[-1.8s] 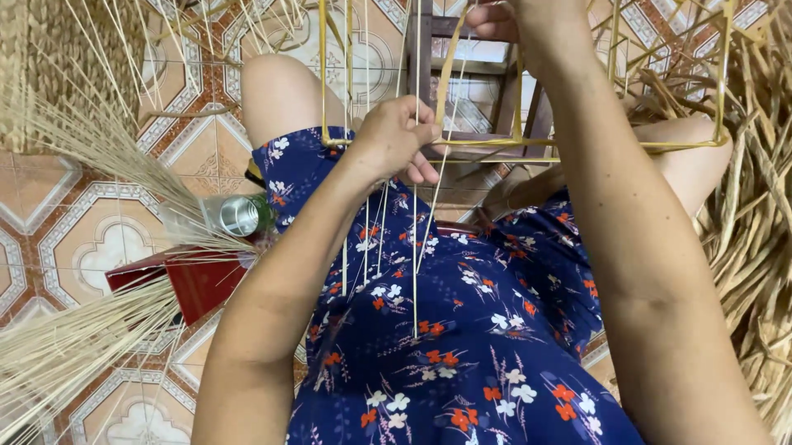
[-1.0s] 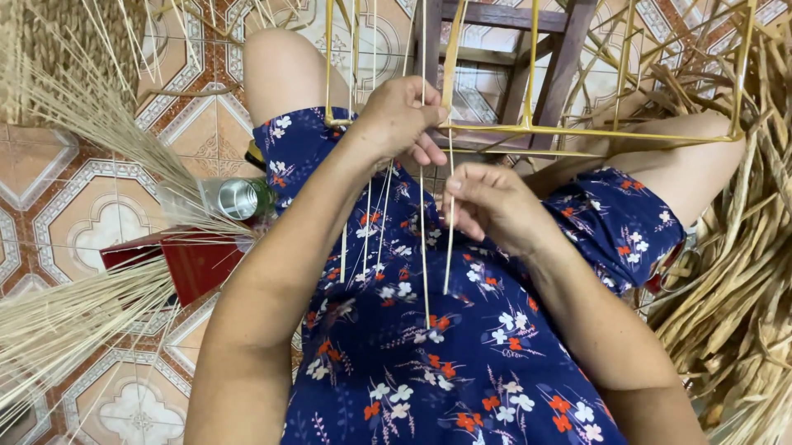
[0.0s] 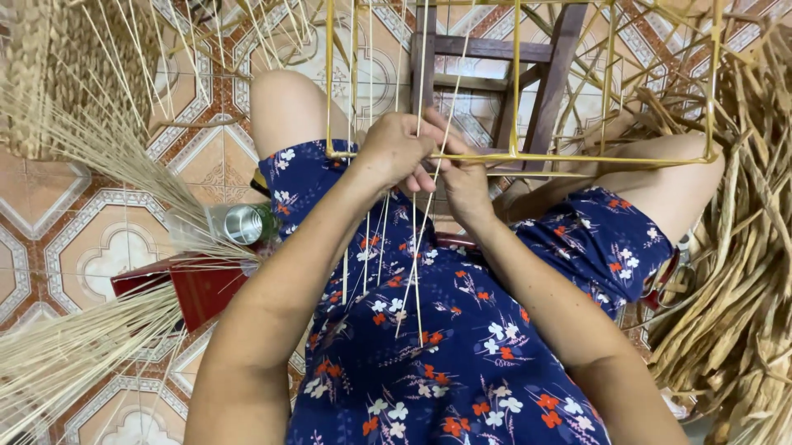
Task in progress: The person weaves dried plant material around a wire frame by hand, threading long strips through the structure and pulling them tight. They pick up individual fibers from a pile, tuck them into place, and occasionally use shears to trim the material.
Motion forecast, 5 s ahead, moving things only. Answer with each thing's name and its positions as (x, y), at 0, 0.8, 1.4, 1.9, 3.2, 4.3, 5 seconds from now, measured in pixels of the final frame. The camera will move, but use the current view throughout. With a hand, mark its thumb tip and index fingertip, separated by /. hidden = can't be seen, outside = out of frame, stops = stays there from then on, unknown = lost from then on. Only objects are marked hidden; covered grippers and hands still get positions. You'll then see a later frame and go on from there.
yellow wire frame: (516, 77) (518, 76) (525, 72) (521, 76) (523, 76) (526, 52) (534, 42)
short flat tan fiber strip: (443, 151) (504, 199) (504, 146) (456, 140) (457, 156) (479, 111) (480, 109)
left hand: (434, 140)/(442, 143) (425, 135)/(430, 117) (453, 147)/(443, 136) (454, 138)/(442, 138) (452, 132)/(447, 143) (467, 141)/(463, 151) (471, 139)/(468, 146)
right hand: (429, 154)/(428, 119) (477, 169)/(466, 180) (498, 124)/(475, 122) (456, 162)/(454, 142) (476, 175)/(470, 168) outside outside

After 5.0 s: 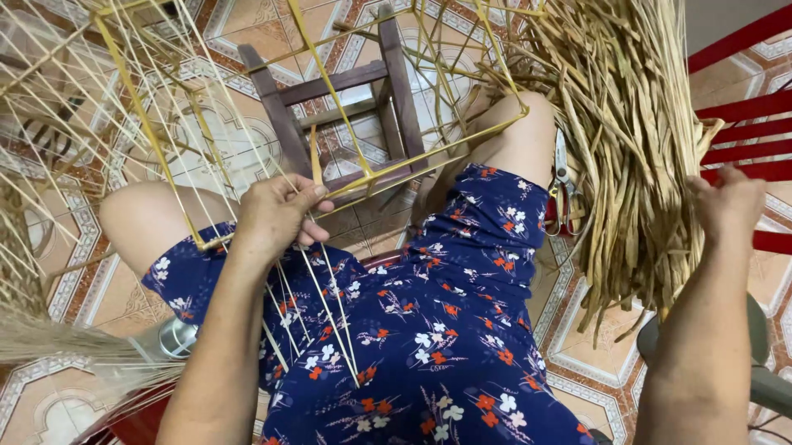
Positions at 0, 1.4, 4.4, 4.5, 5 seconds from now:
yellow wire frame: (328, 87) (321, 85) (334, 117) stops
short flat tan fiber strip: (314, 158) (311, 156) (301, 140) stops
left hand: (318, 187)/(322, 193) (314, 188)/(318, 193) (311, 183)/(309, 184) stops

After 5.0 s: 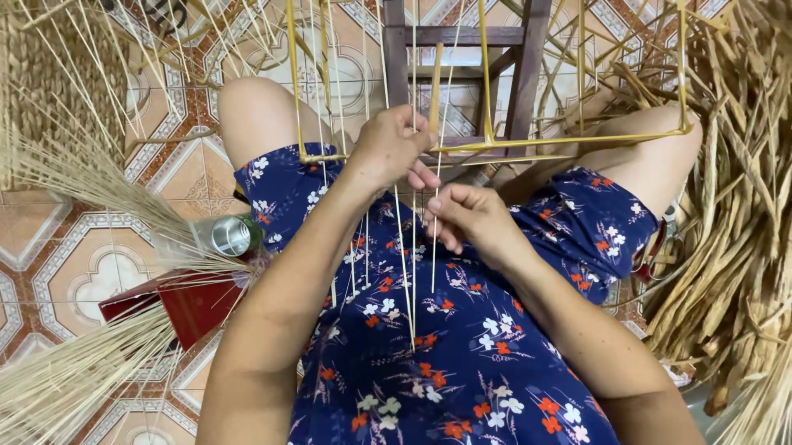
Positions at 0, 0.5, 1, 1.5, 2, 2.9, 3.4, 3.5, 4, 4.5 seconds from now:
yellow wire frame: (485, 72) (482, 83) (482, 72) (482, 66) (497, 59) (511, 32) (517, 33) (512, 35) (512, 32) (495, 45)
thin pale reed: (415, 161) (414, 164) (413, 161) (411, 156) (421, 154) (419, 142) (423, 147) (419, 148) (418, 147) (412, 157)
short flat tan fiber strip: (436, 89) (433, 91) (431, 157) (437, 165) (464, 160) (465, 95) (468, 98) (465, 97) (466, 99) (462, 104)
long dried water hyacinth strip: hidden hidden hidden hidden hidden hidden (780, 149) outside (728, 169) (705, 140)
left hand: (433, 135)/(428, 135) (428, 134)/(427, 132) (428, 134)/(420, 127) (433, 133)/(437, 140) (420, 119)/(415, 98) (450, 127)/(447, 133) (453, 130)/(451, 136) (451, 130)/(448, 136) (453, 132)/(451, 137) (448, 139)/(445, 139)
right hand: (436, 197)/(435, 215) (436, 224)/(434, 242) (452, 188)/(433, 181) (446, 159)/(437, 157) (480, 163)/(474, 179) (753, 160)/(740, 153) outside outside (708, 175)/(717, 175) (710, 155)/(712, 138)

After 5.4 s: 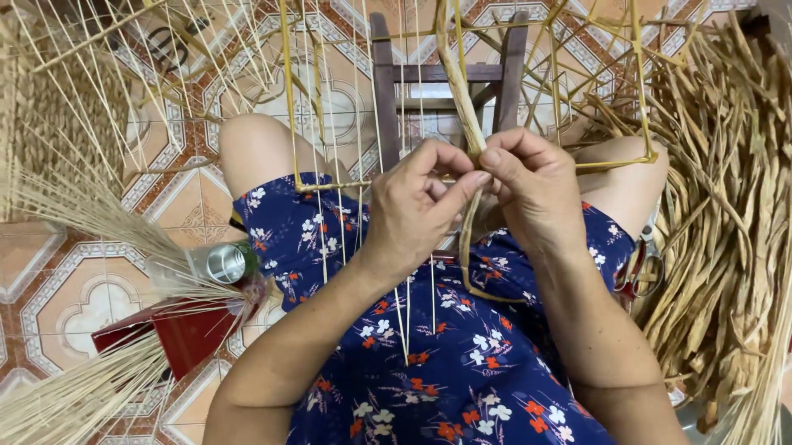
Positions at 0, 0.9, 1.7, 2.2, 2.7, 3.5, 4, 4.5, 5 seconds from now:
yellow wire frame: (463, 74) (463, 74) (463, 74) (463, 74) (463, 74) (463, 74) (463, 74) (465, 90) (457, 91)
long dried water hyacinth strip: (478, 155) (473, 175) (479, 181) (510, 169) (548, 138) (633, 194) (537, 180) (451, 168) (453, 170)
left hand: (480, 177)/(467, 170) (463, 190)/(461, 187) (472, 215)/(471, 207) (477, 211)/(489, 198) (511, 209)/(514, 200) (513, 273)/(520, 267) (420, 168)/(416, 132) (432, 162)/(427, 156) (439, 170)/(432, 160)
right hand: (492, 151)/(489, 152) (480, 170)/(477, 169) (486, 139)/(474, 131) (537, 114)/(512, 112) (601, 55)/(584, 65) outside unknown

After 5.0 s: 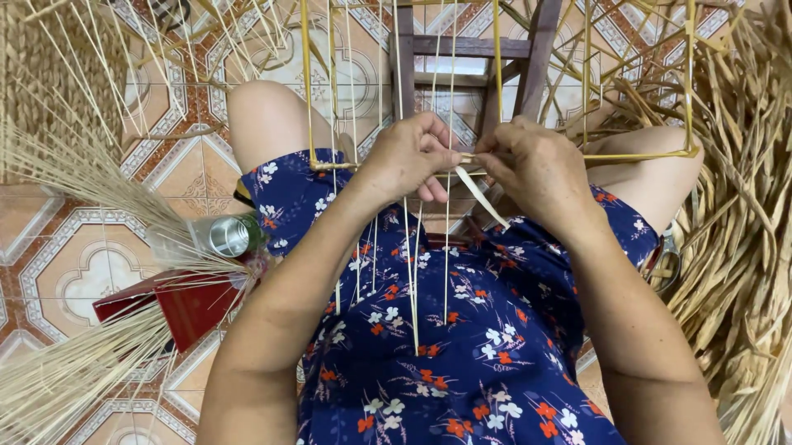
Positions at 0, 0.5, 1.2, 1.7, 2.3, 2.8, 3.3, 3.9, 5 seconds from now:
yellow wire frame: (497, 74) (499, 71) (500, 69) (502, 68) (503, 66) (502, 68) (501, 68) (501, 66) (511, 63)
short flat tan fiber strip: (480, 198) (464, 176) (471, 110) (483, 117) (469, 137) (475, 130) (471, 188) hidden hidden
long dried water hyacinth strip: (470, 158) (583, 219) (542, 239) (540, 165) (480, 58) (467, 57) (464, 177) (517, 54) (470, 183)
left hand: (455, 158)/(448, 146) (458, 153)/(452, 155) (459, 141)/(451, 156) (457, 145)/(450, 139) (459, 141)/(448, 138) (456, 141)/(449, 150) (456, 133)/(450, 146) (469, 149)/(456, 145) (453, 145)/(459, 149)
right hand: (480, 160)/(487, 151) (471, 187)/(471, 177) (486, 167)/(491, 144) (540, 78)/(522, 82) (626, 43)/(583, 72) (452, 181)/(466, 125) (475, 210)/(471, 218) outside (475, 203)/(471, 209)

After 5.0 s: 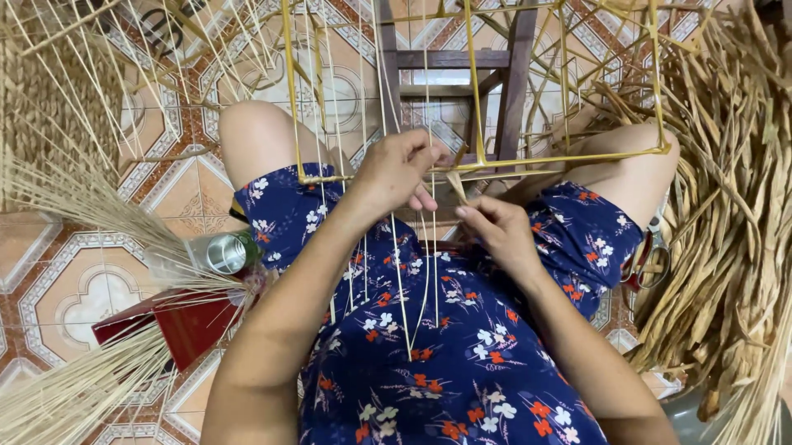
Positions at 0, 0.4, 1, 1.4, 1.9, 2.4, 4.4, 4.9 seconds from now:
yellow wire frame: (474, 79) (474, 82) (468, 51) (471, 48) (474, 57) (473, 56) (477, 69) (477, 69)
thin pale reed: hidden hidden hidden hidden outside outside hidden (588, 117)
long dried water hyacinth strip: (458, 189) (502, 205) (447, 77) (425, 106) (426, 86) (424, 90) (434, 115) (434, 115)
left hand: (436, 154)/(444, 157) (431, 164)/(434, 138) (444, 152)/(442, 161) (447, 151)/(442, 164) (448, 154)/(441, 167) (448, 154)/(442, 165) (440, 141)/(428, 111) (512, 198)/(521, 196)
right hand: (464, 209)/(461, 214) (523, 221)/(528, 207) outside outside outside outside unknown

